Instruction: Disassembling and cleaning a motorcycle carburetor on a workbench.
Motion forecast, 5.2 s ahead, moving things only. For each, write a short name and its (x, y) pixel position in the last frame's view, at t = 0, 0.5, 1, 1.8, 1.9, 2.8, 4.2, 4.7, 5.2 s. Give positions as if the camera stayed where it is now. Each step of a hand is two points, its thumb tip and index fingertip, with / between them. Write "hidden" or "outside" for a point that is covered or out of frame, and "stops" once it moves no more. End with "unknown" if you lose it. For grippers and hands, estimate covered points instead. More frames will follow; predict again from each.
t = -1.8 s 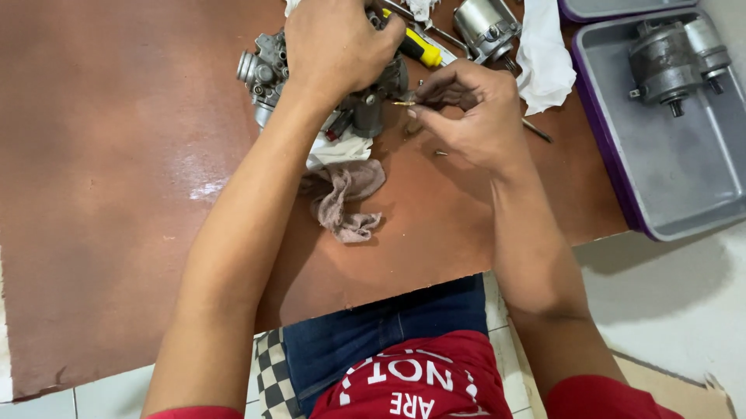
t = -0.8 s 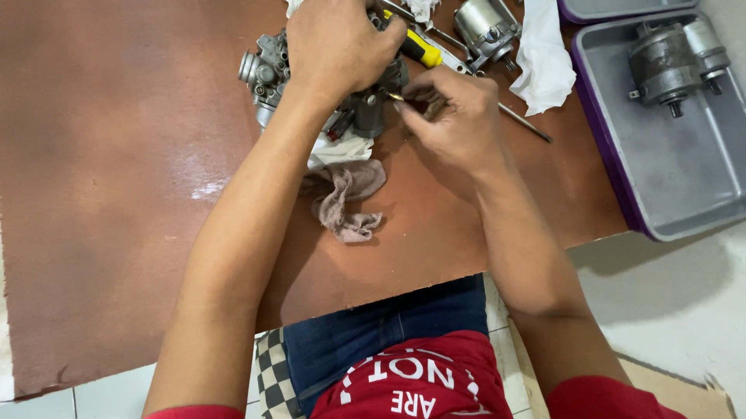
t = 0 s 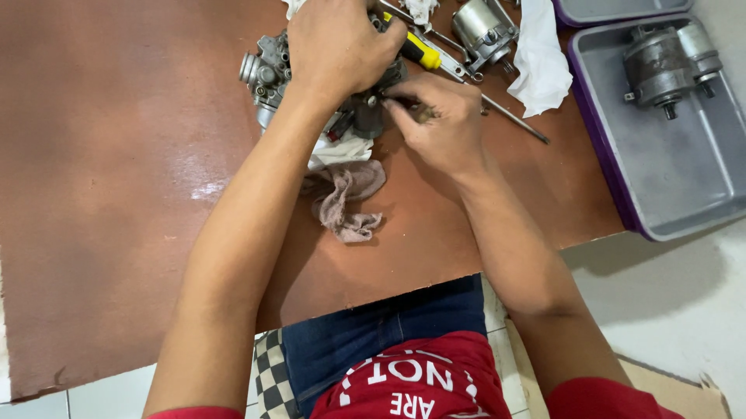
long brass jet: (382, 97) hidden hidden hidden hidden hidden hidden (449, 138) (449, 138)
short small brass jet: (443, 155) (443, 155) (443, 155) (443, 155) (443, 155) (443, 155) (444, 155) (428, 95) (409, 81)
right hand: (392, 102)/(389, 93) (392, 107)/(390, 93) (393, 99)/(395, 97) (390, 95)/(395, 99) (392, 97)/(396, 98) (464, 136)/(473, 137) (454, 158)/(452, 147) (430, 105)/(424, 82) (407, 88)/(416, 83)

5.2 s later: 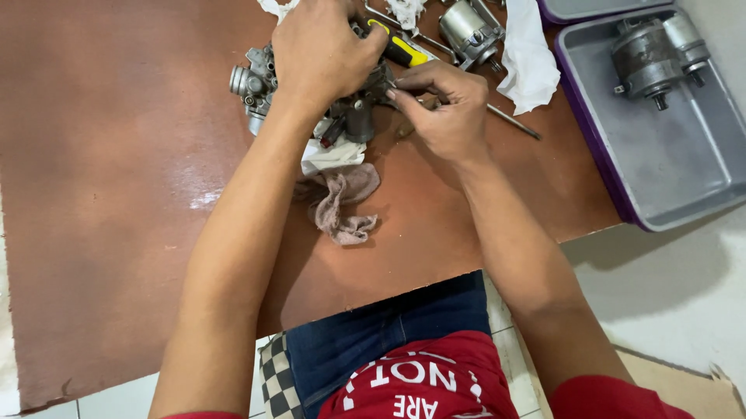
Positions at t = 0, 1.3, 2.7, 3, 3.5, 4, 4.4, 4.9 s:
clear and red tester screwdriver: (332, 133) (332, 133) (332, 133) (332, 133) (332, 133) (340, 121) (390, 98) (459, 28)
right hand: (393, 92)/(399, 87) (395, 88)/(391, 73) (465, 108)/(460, 96) (423, 93)/(414, 81) (399, 97)/(393, 78) (418, 99)/(400, 85) (429, 91)/(424, 83) (458, 55)/(457, 39)

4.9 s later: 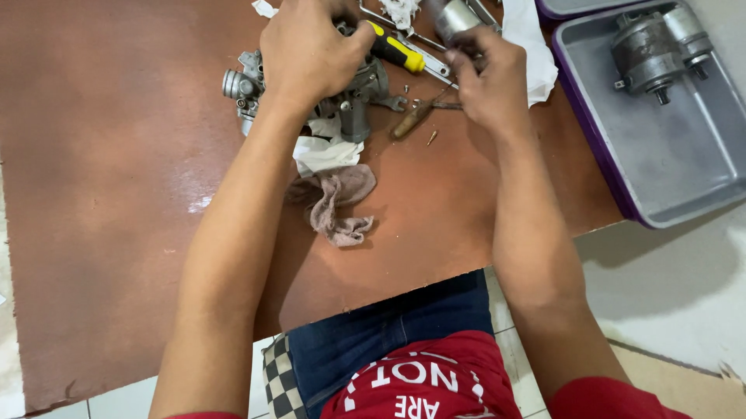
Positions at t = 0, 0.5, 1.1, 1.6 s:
clear and red tester screwdriver: (449, 29) (456, 44) (474, 46) (457, 73)
right hand: (451, 56)/(450, 40) (448, 53)/(451, 12) (448, 60)/(540, 6) (426, 72)/(501, 54)

